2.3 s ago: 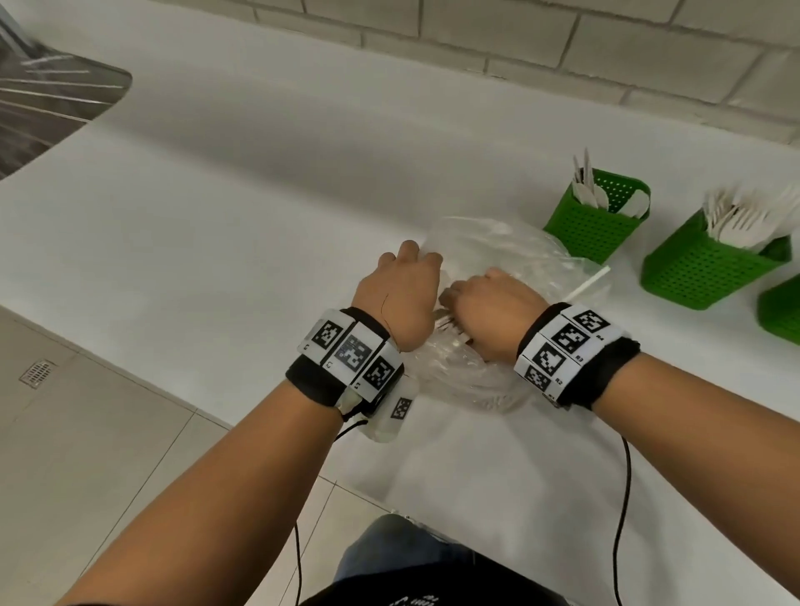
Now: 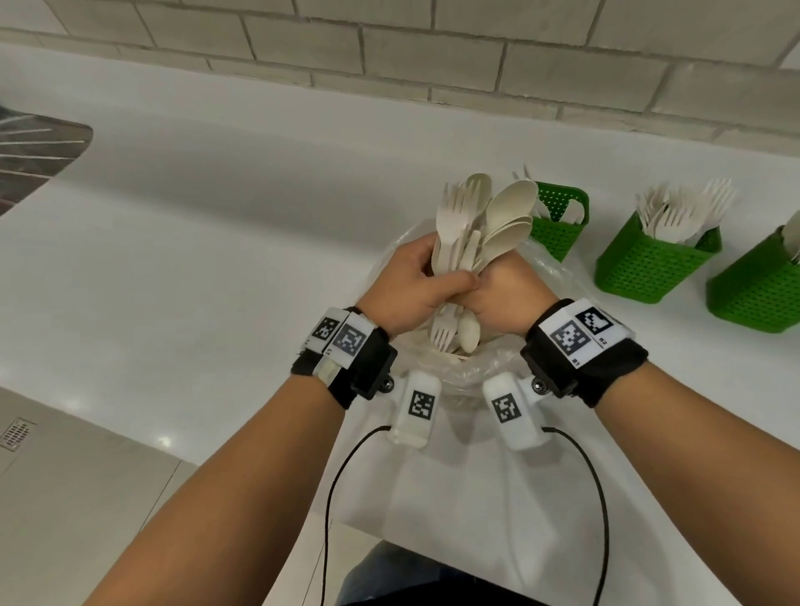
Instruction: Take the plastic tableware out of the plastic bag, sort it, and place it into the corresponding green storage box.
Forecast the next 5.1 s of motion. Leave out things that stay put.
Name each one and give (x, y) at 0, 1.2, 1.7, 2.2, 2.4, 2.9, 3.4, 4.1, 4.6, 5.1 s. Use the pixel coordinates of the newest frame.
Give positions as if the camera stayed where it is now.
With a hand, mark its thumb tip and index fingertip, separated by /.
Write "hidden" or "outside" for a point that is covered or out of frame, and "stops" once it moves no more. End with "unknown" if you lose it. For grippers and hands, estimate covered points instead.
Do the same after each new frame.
bunch of white plastic spoons and forks: (469, 256) (563, 164) (663, 291) (700, 307) (680, 301) (660, 286) (664, 290) (678, 331) stops
small bunch of white plastic spoons: hidden hidden outside (797, 302) (793, 300) (761, 292) (736, 286) (774, 271) (766, 291) outside
left hand: (483, 278)/(476, 256) (624, 160)/(615, 166) (708, 278)/(698, 277) (734, 310)/(737, 302) (717, 297)/(717, 309) (689, 302)/(689, 293) (704, 314)/(710, 298) (726, 334)/(728, 339) (724, 328)/(728, 333) (735, 320)/(749, 321)
right hand: (439, 284)/(437, 251) (622, 309)/(612, 260) outside (726, 275)/(722, 296) (743, 250)/(759, 283) (791, 231)/(747, 240) (736, 235)/(709, 250) (731, 241)/(727, 252) (714, 266)/(708, 290) outside/(791, 227)

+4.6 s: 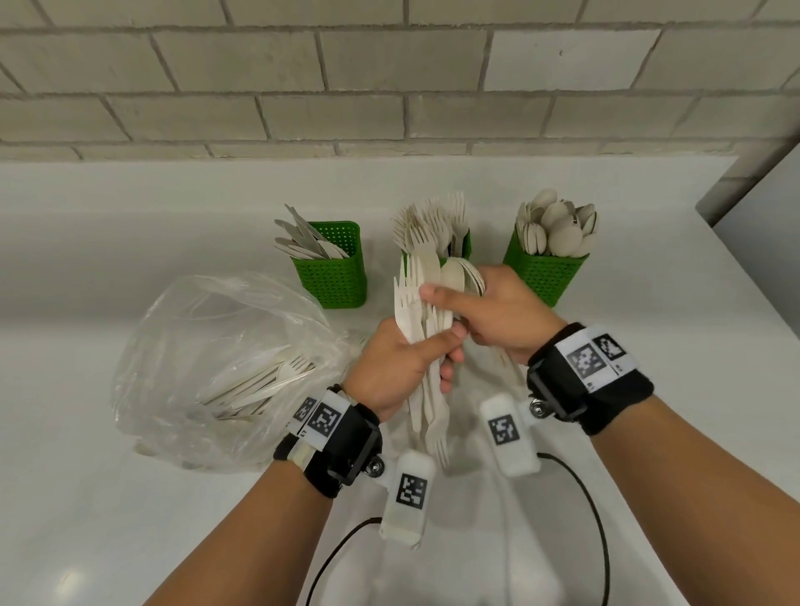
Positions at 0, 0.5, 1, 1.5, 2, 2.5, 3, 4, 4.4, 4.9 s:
bunch of white plastic spoons and forks: (422, 344) (424, 346) (392, 357) (381, 347) (418, 343) (364, 305) (368, 307) (438, 332) (434, 317) (403, 321)
small bunch of white plastic spoons: (472, 294) (511, 259) (518, 302) (468, 297) (470, 299) (479, 351) (476, 348) (536, 290) (463, 317) hidden
left hand: (460, 331)/(461, 335) (460, 323)/(474, 320) (421, 329)/(425, 339) (404, 317)/(408, 324) (454, 318)/(459, 317) (370, 259)/(369, 280) (370, 259)/(373, 275) (471, 361)/(452, 349) (479, 295)/(471, 290) (421, 285)/(423, 293)
right hand: (428, 281)/(434, 302) (492, 213)/(478, 235) (468, 266)/(485, 275) (423, 274)/(440, 288) (438, 266)/(436, 284) (428, 370)/(438, 352) (428, 339)/(437, 357) (484, 278)/(498, 299) (448, 341)/(430, 299) (441, 310)/(434, 276)

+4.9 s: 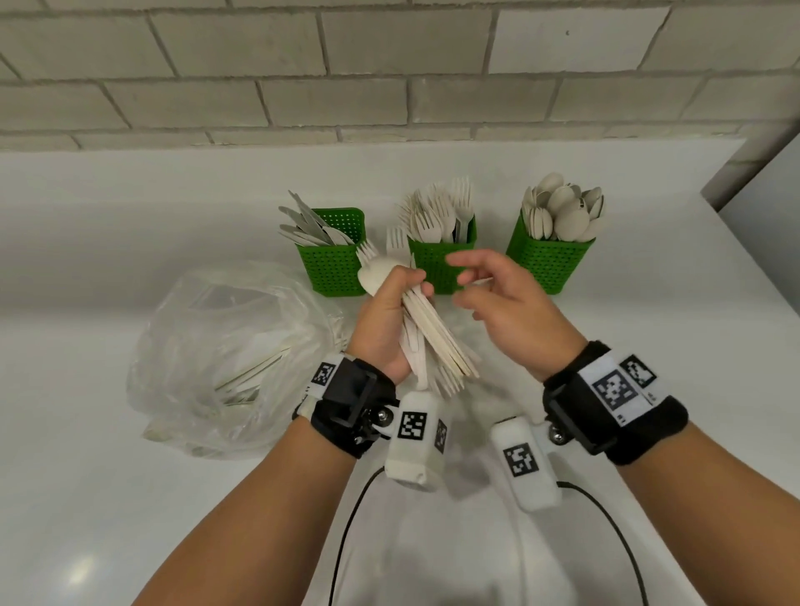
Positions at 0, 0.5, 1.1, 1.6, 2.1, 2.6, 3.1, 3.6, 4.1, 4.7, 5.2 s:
bunch of white plastic spoons and forks: (410, 306) (380, 297) (409, 301) (420, 291) (431, 314) (439, 316) (416, 298) (422, 305) (413, 305) (397, 304) (413, 293)
small bunch of white plastic forks: hidden hidden hidden hidden hidden hidden hidden (471, 266) (488, 274) (472, 280) (467, 293)
left hand: (428, 270)/(430, 278) (405, 273)/(394, 260) (448, 317)/(447, 295) (455, 296)/(449, 273) (460, 325)/(453, 299) (460, 351)/(451, 302) (448, 317)/(447, 299) (452, 309)/(464, 298) (436, 303)/(443, 287) (414, 304)/(422, 296) (435, 293)/(438, 280)
right hand: (448, 295)/(441, 261) (433, 338)/(422, 319) (506, 253)/(496, 257) (433, 340)/(430, 278) (425, 364)/(421, 343) (422, 366)/(420, 338) (447, 310)/(454, 304) (470, 260)/(477, 274) (486, 262)/(496, 266) (453, 290)/(489, 279) (451, 266)/(463, 271)

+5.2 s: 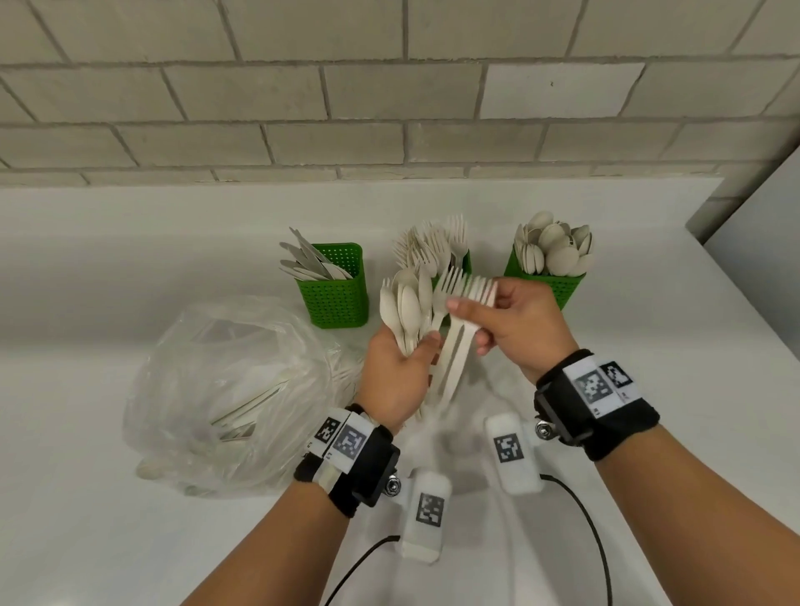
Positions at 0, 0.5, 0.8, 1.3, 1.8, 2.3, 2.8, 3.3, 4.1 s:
bunch of white plastic spoons and forks: (410, 327) (375, 332) (383, 328) (397, 326) (402, 335) (417, 351) (419, 351) (390, 343) (400, 344)
small bunch of white plastic forks: (462, 327) (502, 251) (470, 236) hidden hidden hidden hidden hidden hidden
white plastic fork: hidden hidden hidden hidden (419, 297) (452, 311) (456, 329) (463, 241) hidden
left hand: (431, 327)/(435, 314) (404, 326)/(414, 334) (414, 322)/(423, 325) (432, 327)/(436, 329) (432, 333)/(441, 336) (455, 353)/(460, 354) (456, 361)/(462, 349) (423, 343)/(432, 345) (427, 357)/(435, 349)
right hand: (447, 301)/(458, 306) (504, 208)/(517, 227) (453, 209)/(476, 226) (404, 284)/(426, 297) (446, 285)/(463, 294) (451, 280)/(453, 286) (456, 319)/(468, 303) (464, 222)/(467, 215) (405, 304)/(387, 303)

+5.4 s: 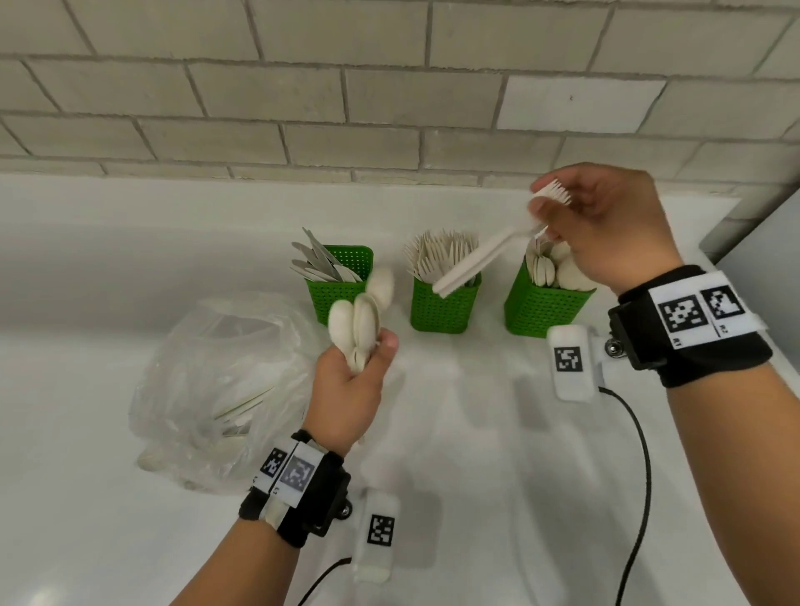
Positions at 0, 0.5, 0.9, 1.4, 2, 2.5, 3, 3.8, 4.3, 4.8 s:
bunch of white plastic spoons and forks: (358, 335) (416, 333) (410, 339) (417, 332) (381, 317) (403, 321) (404, 327) (422, 331) (452, 321) (448, 319)
few white plastic forks: (502, 240) (470, 299) (465, 304) (477, 270) (462, 259) hidden hidden hidden hidden hidden
left hand: (394, 335)/(394, 340) (448, 332)/(452, 340) (441, 334)/(445, 342) (448, 341)/(446, 368) (382, 297)/(420, 300) (400, 291)/(447, 311) (413, 303)/(463, 328) (463, 348)/(451, 352) (445, 331)/(435, 363) (447, 359)/(430, 358)
right hand: (534, 199)/(530, 189) (470, 257)/(463, 248) (467, 258)/(461, 254) (470, 250)/(465, 242) (447, 267)/(462, 258) (425, 268)/(421, 293) (467, 242)/(465, 311) (423, 291)/(386, 318) (441, 286)/(428, 319) (428, 315)/(448, 353)

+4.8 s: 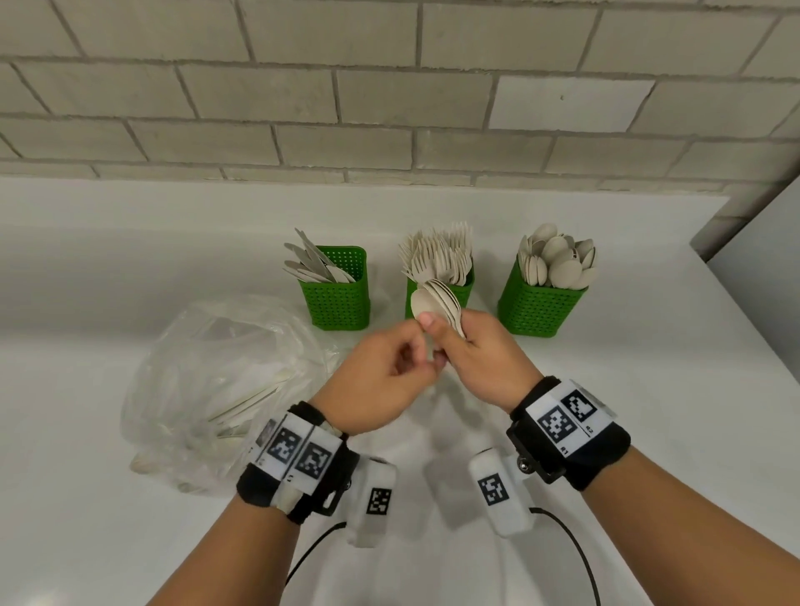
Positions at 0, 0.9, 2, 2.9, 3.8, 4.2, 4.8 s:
clear plastic bag: (228, 395) (228, 395) (228, 395) (251, 393) (267, 382) (262, 387) (262, 394)
bunch of white plastic spoons and forks: (440, 319) (553, 252) (546, 261) hidden hidden hidden hidden
left hand: (439, 359)/(422, 358) (598, 234)/(588, 231) (531, 271)/(513, 196) (188, 447)/(176, 387) (163, 403)/(175, 365) (164, 401)/(170, 350) (139, 424)/(168, 383)
right hand: (420, 315)/(440, 352) (547, 271)/(538, 255) (577, 281)/(549, 260) (260, 446)/(258, 400) (266, 414)/(264, 409) (263, 442)/(250, 427) (272, 414)/(271, 407)

